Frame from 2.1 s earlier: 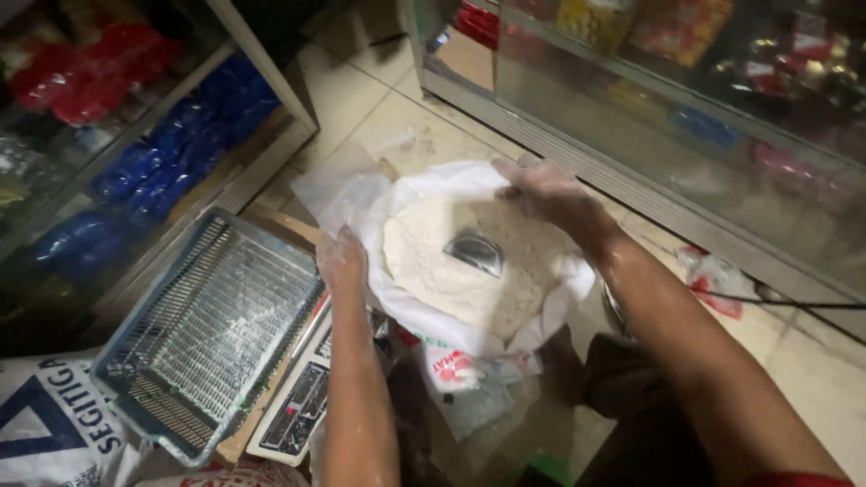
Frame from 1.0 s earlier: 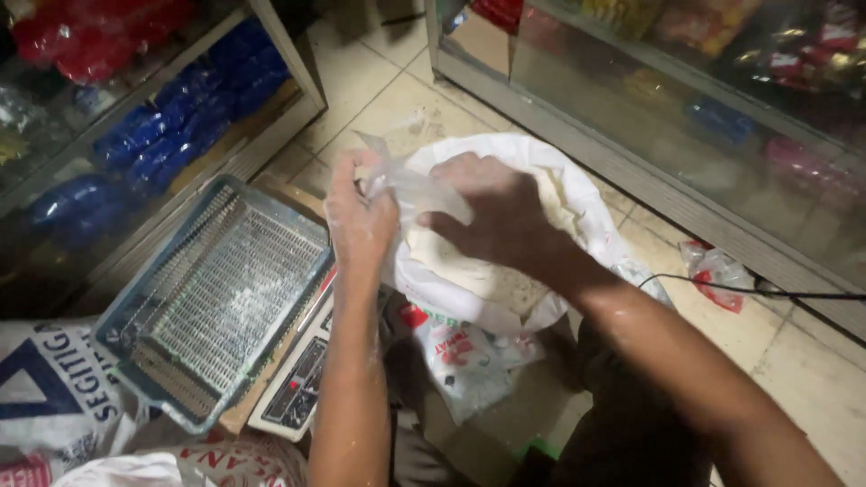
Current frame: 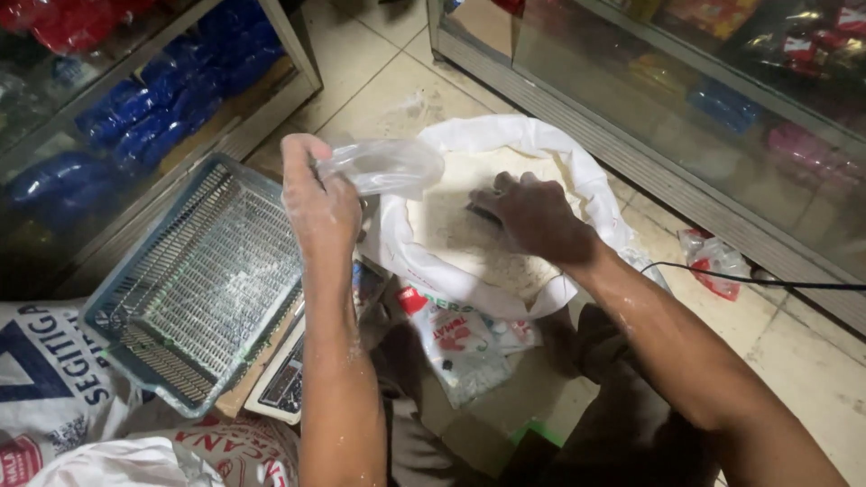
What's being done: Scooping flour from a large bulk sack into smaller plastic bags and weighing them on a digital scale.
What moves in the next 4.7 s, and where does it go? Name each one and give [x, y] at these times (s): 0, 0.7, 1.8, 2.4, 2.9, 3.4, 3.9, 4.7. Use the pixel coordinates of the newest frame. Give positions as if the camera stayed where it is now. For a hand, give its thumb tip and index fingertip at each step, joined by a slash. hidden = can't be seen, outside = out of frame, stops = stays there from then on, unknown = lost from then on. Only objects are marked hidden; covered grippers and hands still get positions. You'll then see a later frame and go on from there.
clear plastic bag: [383, 168] [355, 144] [329, 165] [333, 169] [342, 165] [357, 161] [408, 158] [417, 172]
metal flour scoop: [484, 210] [456, 208] [487, 208] [483, 181] [484, 165] [501, 152] [524, 141] [523, 271]
left hand: [320, 175]/[325, 157] [317, 152]/[304, 157] [291, 158]/[283, 161] [283, 161]/[280, 153] [294, 156]/[292, 155] [332, 147]/[318, 166] [377, 134]/[377, 132] [375, 153]/[376, 189]
right hand: [506, 226]/[483, 206] [473, 203]/[463, 181] [466, 194]/[457, 191] [473, 182]/[477, 185] [499, 181]/[484, 153] [503, 174]/[491, 146] [531, 150]/[528, 120] [546, 240]/[541, 259]

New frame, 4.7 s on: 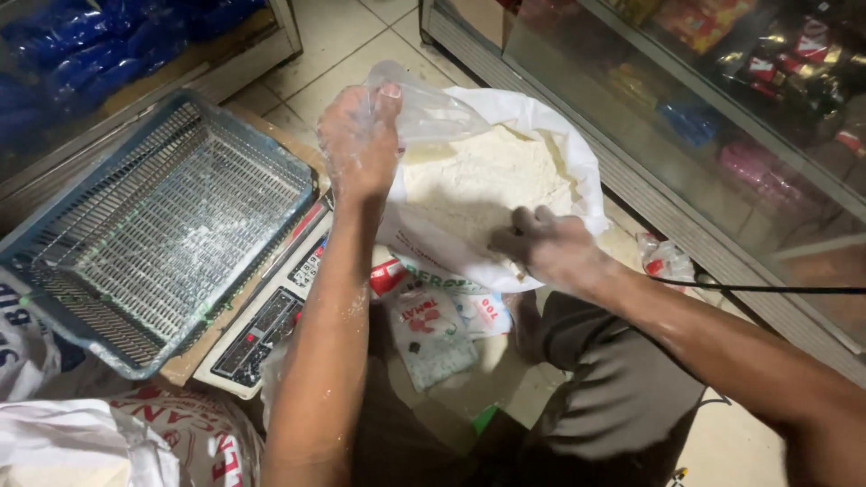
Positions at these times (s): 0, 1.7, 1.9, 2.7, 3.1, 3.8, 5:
clear plastic bag: [430, 114] [421, 108] [424, 107] [412, 106] [416, 109] [418, 108] [443, 107]
metal flour scoop: [507, 246] [536, 226] [518, 239] [450, 216] [528, 194] [508, 238] [507, 166]
left hand: [387, 88]/[385, 125] [379, 83]/[380, 116] [379, 84]/[373, 119] [363, 78]/[353, 125] [370, 88]/[368, 117] [372, 83]/[374, 114] [399, 82]/[399, 79]
right hand: [542, 207]/[534, 228] [545, 201]/[546, 212] [517, 224]/[524, 231] [463, 194]/[481, 200] [533, 192]/[539, 199] [513, 237]/[505, 228] [502, 180]/[529, 159]

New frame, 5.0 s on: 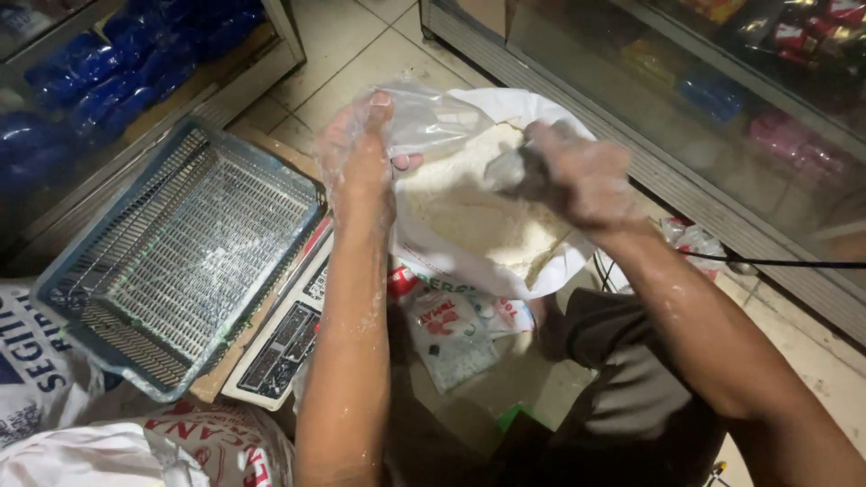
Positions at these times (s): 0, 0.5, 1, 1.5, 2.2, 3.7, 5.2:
clear plastic bag: [433, 122] [449, 157] [455, 146] [468, 165] [497, 167] [454, 123] [515, 135]
metal flour scoop: [509, 170] [573, 139] [539, 155] [553, 164] [523, 133] [546, 138] [536, 81]
left hand: [386, 102]/[387, 97] [426, 142]/[420, 145] [435, 126]/[423, 119] [451, 138]/[449, 141] [494, 152]/[480, 147] [418, 109]/[422, 101] [479, 94]/[499, 112]
right hand: [504, 186]/[531, 162] [572, 155]/[593, 115] [539, 165]/[543, 155] [575, 161]/[573, 147] [547, 131]/[547, 117] [556, 149]/[570, 123] [577, 113]/[554, 83]

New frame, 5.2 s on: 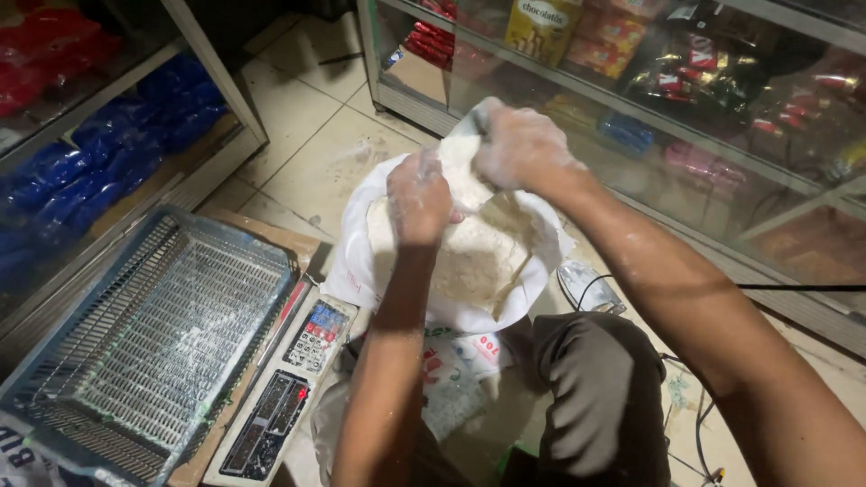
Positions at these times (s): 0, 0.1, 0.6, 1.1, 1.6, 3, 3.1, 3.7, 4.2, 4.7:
clear plastic bag: [460, 187] [452, 186] [432, 191] [420, 183] [404, 180] [435, 194] [437, 192] [423, 175] [404, 169] [401, 173]
metal flour scoop: [467, 142] [449, 150] [513, 136] [481, 221] [457, 236] [457, 145] [482, 118] [481, 199] [468, 202] [467, 209]
left hand: [423, 157]/[444, 169] [418, 161]/[434, 172] [387, 183]/[394, 183] [369, 164]/[376, 163] [363, 166]/[372, 171] [392, 168]/[413, 179] [385, 173]/[410, 177] [387, 161]/[391, 151] [367, 157]/[371, 152] [371, 164]/[376, 156]
right hand: [505, 164]/[483, 142] [483, 153]/[469, 135] [538, 127]/[549, 106] [505, 234]/[508, 218] [466, 257]/[461, 244] [479, 151]/[489, 118] [525, 121]/[528, 94] [485, 207]/[486, 186] [479, 215]/[480, 206] [481, 230]/[477, 217]

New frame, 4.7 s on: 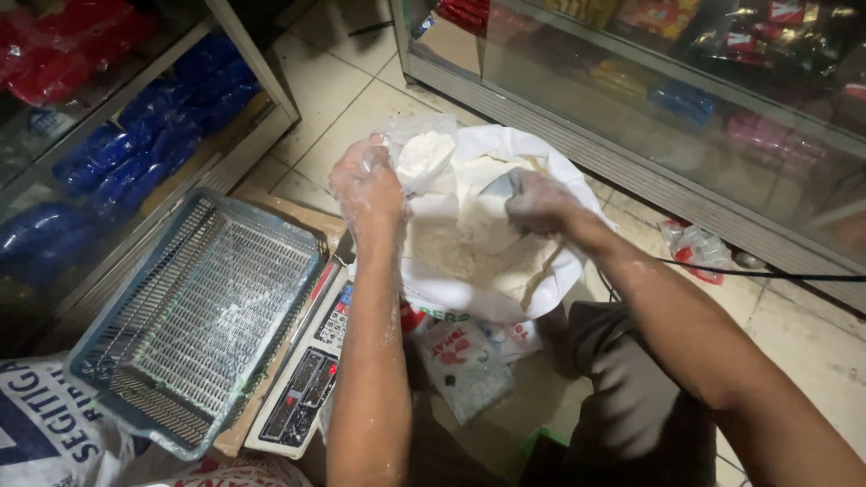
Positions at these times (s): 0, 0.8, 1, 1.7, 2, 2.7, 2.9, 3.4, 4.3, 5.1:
clear plastic bag: [425, 160] [492, 165] [469, 199] [465, 177] [445, 157] [439, 166] [440, 166] [465, 171] [454, 176] [437, 158]
metal flour scoop: [498, 192] [507, 116] [461, 138] [522, 186] [535, 195] [487, 229] [497, 217] [565, 151] [502, 80] [515, 208]
left hand: [393, 151]/[399, 142] [447, 139]/[461, 141] [431, 152]/[447, 136] [428, 157]/[437, 146] [395, 141]/[402, 133] [385, 151]/[399, 148] [389, 149]/[405, 148] [423, 142]/[437, 146] [403, 152]/[421, 154] [389, 152]/[395, 144]
right hand: [511, 215]/[508, 201] [547, 140]/[525, 117] [480, 131]/[487, 105] [535, 190]/[536, 182] [551, 193]/[552, 186] [498, 254]/[498, 246] [514, 234]/[512, 229] [604, 150]/[597, 131] [521, 88]/[531, 44] [526, 242]/[532, 202]

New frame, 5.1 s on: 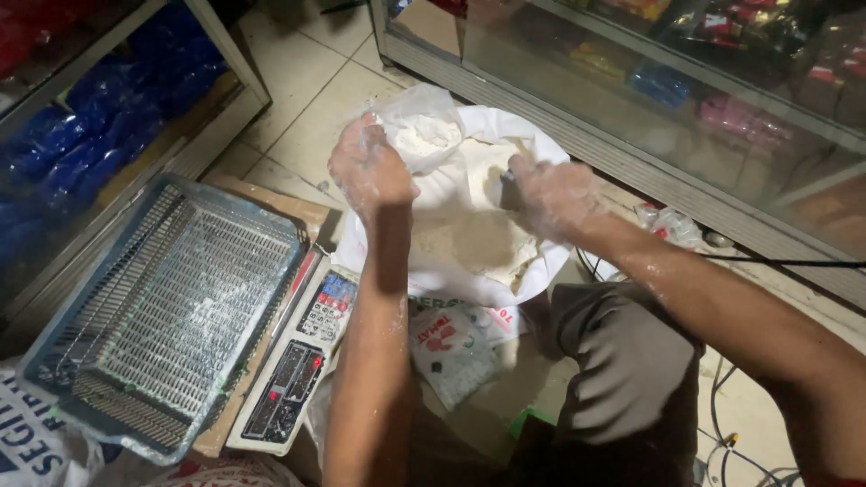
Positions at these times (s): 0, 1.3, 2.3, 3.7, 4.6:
clear plastic bag: [425, 135] [419, 138] [444, 155] [426, 139] [431, 141]
metal flour scoop: [503, 188] [493, 188] [438, 102] [490, 171] [533, 155]
left hand: [375, 128]/[380, 120] [376, 127]/[390, 123] [407, 124]/[426, 144] [382, 127]/[384, 116] [388, 124]/[395, 116]
right hand: [515, 223]/[520, 182] [512, 204]/[508, 200] [469, 106]/[462, 64] [498, 190]/[509, 161] [573, 152]/[568, 134]

